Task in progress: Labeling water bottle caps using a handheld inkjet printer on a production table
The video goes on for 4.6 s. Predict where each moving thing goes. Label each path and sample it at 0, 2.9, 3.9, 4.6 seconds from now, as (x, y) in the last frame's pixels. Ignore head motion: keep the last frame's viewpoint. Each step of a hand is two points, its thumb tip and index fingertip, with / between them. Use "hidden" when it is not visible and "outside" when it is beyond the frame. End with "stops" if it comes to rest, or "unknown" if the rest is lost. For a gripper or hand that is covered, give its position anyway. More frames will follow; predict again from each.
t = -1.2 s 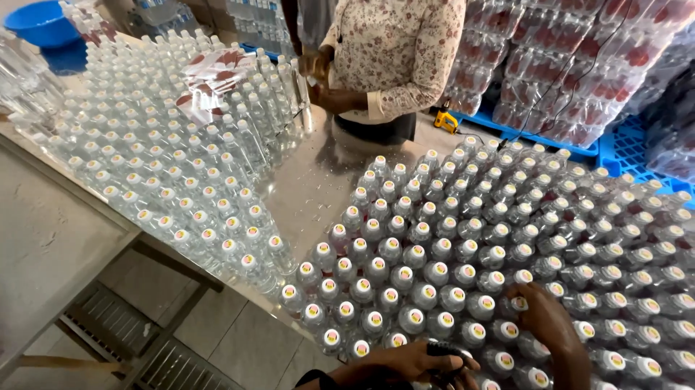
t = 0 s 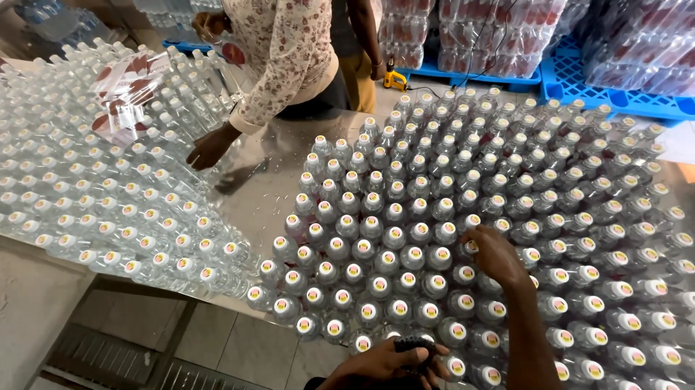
black handheld printer: (414, 353) hidden outside (463, 367)
right hand: (483, 256)/(462, 242) outside (544, 374)/(541, 360) (530, 335)/(524, 326)

